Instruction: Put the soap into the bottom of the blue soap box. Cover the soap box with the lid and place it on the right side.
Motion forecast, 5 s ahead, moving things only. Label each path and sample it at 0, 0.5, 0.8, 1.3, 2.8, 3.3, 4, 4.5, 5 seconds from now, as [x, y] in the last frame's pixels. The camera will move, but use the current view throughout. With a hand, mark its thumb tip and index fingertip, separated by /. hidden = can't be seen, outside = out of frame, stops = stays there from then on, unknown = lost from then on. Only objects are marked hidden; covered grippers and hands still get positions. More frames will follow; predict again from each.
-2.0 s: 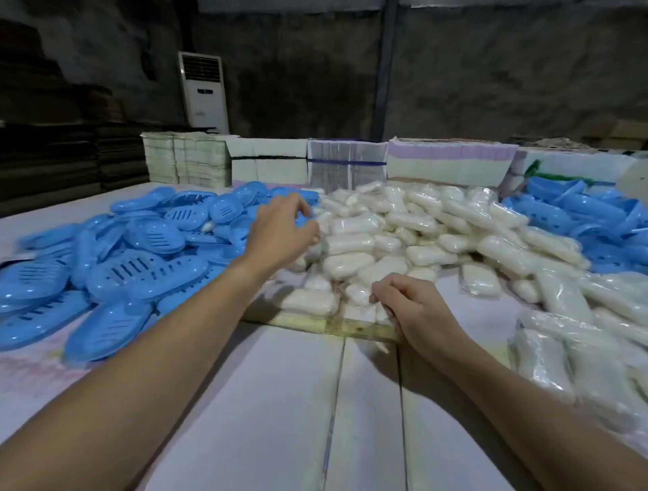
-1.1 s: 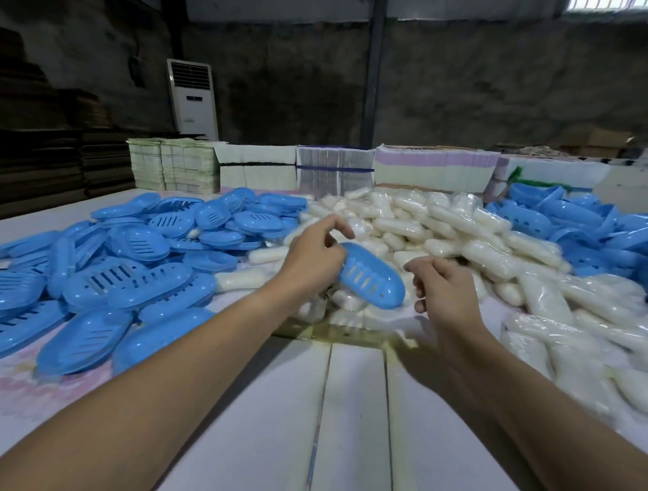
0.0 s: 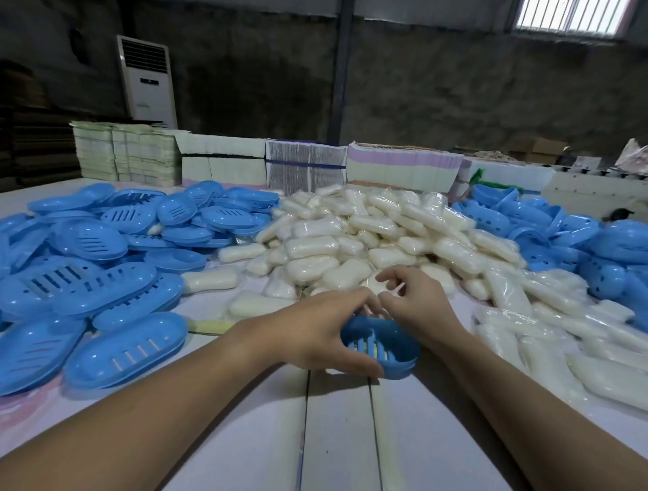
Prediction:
blue slotted soap box base: [380, 345] [379, 338] [381, 330] [383, 327] [380, 343] [377, 336] [383, 334] [363, 332] [385, 330]
wrapped white soap bar: [347, 273] [345, 274] [368, 259] [366, 319] [382, 331] [377, 325] [390, 326] [368, 325] [392, 323]
blue lid with heart holes: hidden hidden hidden hidden hidden hidden hidden outside [423, 263]
left hand: [383, 367]/[384, 313] [390, 362]/[376, 320] [391, 354]/[367, 299] [387, 350]/[364, 294] [365, 340]/[358, 319] [373, 353]/[369, 315] [369, 352]/[376, 304] [337, 354]/[341, 311] [376, 358]/[376, 299]
right hand: [381, 295]/[375, 277] [339, 286]/[330, 260] [372, 273]/[364, 246] [371, 318]/[354, 298] [410, 339]/[396, 318] [400, 331]/[400, 318] [636, 310]/[630, 287] outside [428, 253]/[428, 213]

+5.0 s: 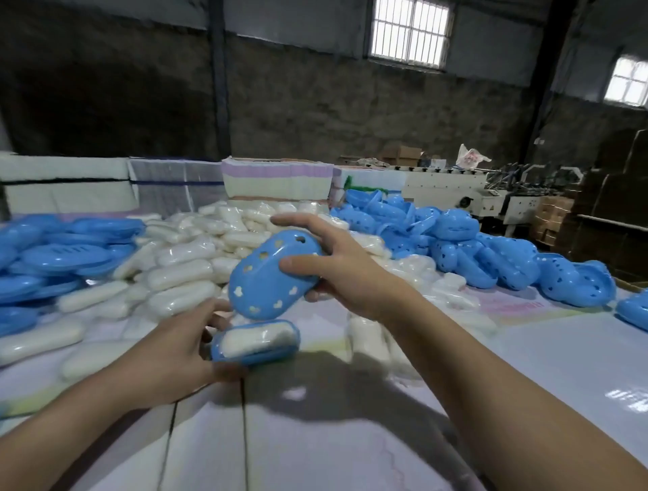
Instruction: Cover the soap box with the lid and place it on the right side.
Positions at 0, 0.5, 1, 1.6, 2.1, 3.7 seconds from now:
wrapped white soap bar: [258, 339] [226, 346] hidden hidden hidden hidden
blue lid with heart holes: [275, 273] [260, 330] [246, 332] [249, 332] [248, 335] [255, 325]
left hand: [245, 380]/[247, 317] [248, 368]/[242, 320] [245, 369]/[240, 319] [243, 365]/[243, 310] [244, 365]/[238, 317] [242, 347]/[240, 315]
right hand: [279, 263]/[272, 225] [259, 312]/[254, 289] [246, 347]/[234, 307] [249, 341]/[242, 307] [256, 360]/[241, 315] [269, 349]/[256, 320]

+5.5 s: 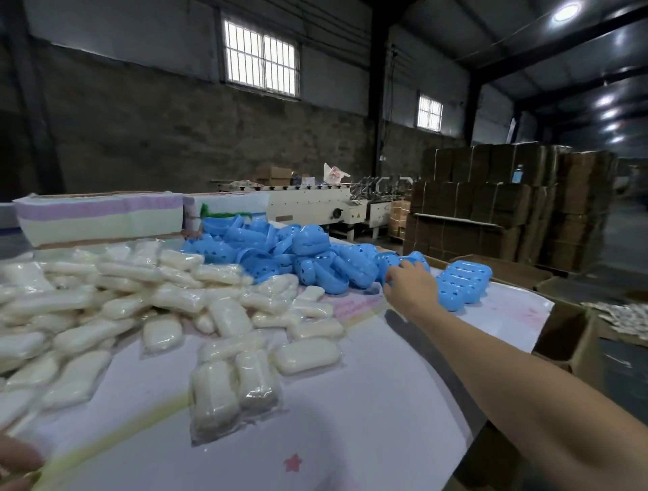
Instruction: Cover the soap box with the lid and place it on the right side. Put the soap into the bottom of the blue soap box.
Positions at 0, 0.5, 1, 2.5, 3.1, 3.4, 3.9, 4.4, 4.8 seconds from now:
blue slotted soap box base: hidden hidden hidden [33, 479] [46, 469] [41, 459] [33, 465] stops
wrapped white soap bar: [77, 379] [77, 379] [77, 379] [77, 379] [101, 367] [88, 351] [33, 454] stops

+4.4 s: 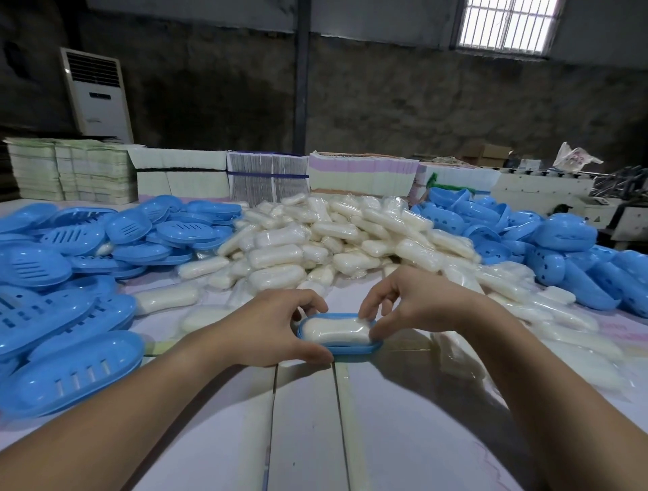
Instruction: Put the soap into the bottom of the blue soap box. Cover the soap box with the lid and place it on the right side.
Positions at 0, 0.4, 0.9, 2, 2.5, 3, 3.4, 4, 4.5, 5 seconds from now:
blue slotted soap box base: [339, 338] [342, 336] [349, 335] [356, 335] [353, 341] [349, 347] [349, 346] [348, 344] [348, 342] [347, 324]
wrapped white soap bar: [337, 330] [341, 329] [349, 328] [355, 329] hidden hidden hidden hidden hidden hidden
blue lid with heart holes: hidden hidden [557, 262] [431, 261] [351, 323] [351, 322] [351, 323] [349, 324] [349, 321] [348, 309]
left hand: [332, 356]/[328, 316] [335, 358]/[333, 314] [341, 369]/[345, 295] [345, 377]/[343, 300] [344, 362]/[341, 292] [340, 360]/[340, 297] [339, 350]/[343, 302] [337, 359]/[339, 294] [330, 350]/[344, 293] [329, 337]/[333, 299]
right hand: [368, 334]/[358, 318] [372, 294]/[365, 286] [550, 267]/[542, 256] [454, 262]/[440, 238] [362, 297]/[349, 289] [358, 331]/[338, 293] [364, 348]/[339, 297] [355, 340]/[330, 301] [352, 331]/[333, 295] [355, 336]/[341, 293]

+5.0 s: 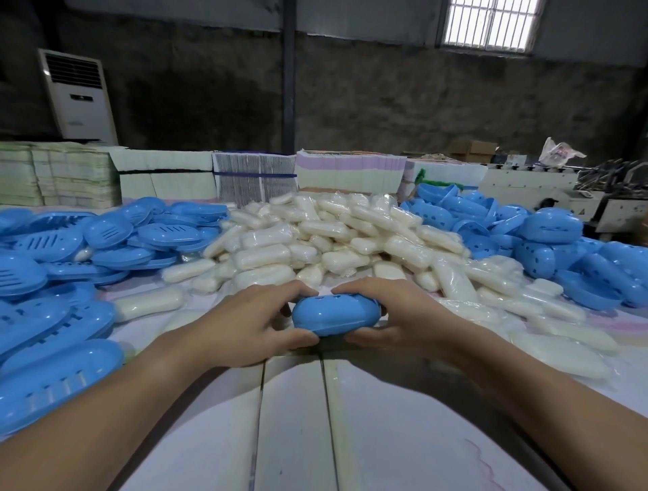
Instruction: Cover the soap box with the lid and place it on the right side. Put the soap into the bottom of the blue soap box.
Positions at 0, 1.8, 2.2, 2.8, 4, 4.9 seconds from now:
blue slotted soap box base: [336, 324] hidden hidden outside stops
blue lid with heart holes: [336, 309] hidden hidden outside stops
blue slotted soap box base: [25, 324] hidden hidden hidden [75, 326] [107, 311]

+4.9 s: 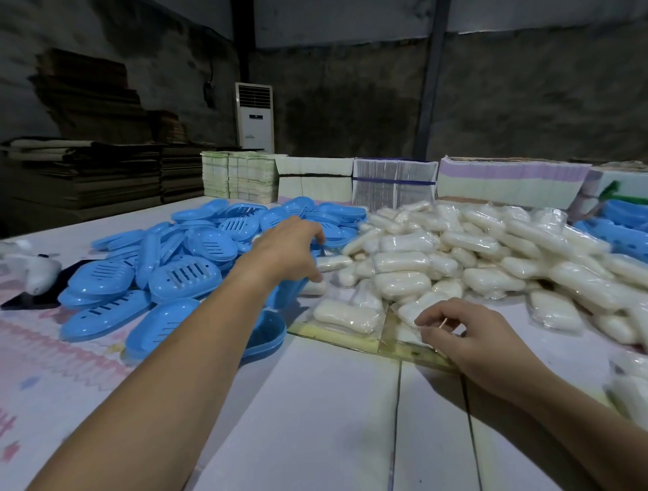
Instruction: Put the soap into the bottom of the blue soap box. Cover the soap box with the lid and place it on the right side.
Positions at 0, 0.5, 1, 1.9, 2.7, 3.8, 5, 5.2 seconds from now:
blue slotted soap box base: [290, 285] [444, 310] [487, 371] [491, 367] [482, 354] [479, 354] [493, 362] [483, 362]
wrapped white soap bar: [493, 280] [493, 280] [493, 280] [523, 291] [476, 341] [478, 347] [461, 341] [455, 339]
blue lid with heart holes: hidden hidden hidden hidden hidden outside [533, 335] [509, 342]
left hand: [322, 276]/[324, 240] [464, 312]/[438, 293] [472, 387]/[466, 374] [482, 385]/[471, 338] [481, 378]/[471, 312] [461, 380]/[480, 329] [483, 379]/[483, 304] [483, 381]/[485, 301]
right hand: [421, 330]/[416, 329] [490, 284]/[479, 279] [529, 312]/[527, 279] [528, 268]/[534, 263] [490, 320]/[498, 314] outside [553, 327]/[539, 299] [530, 315]/[520, 303]

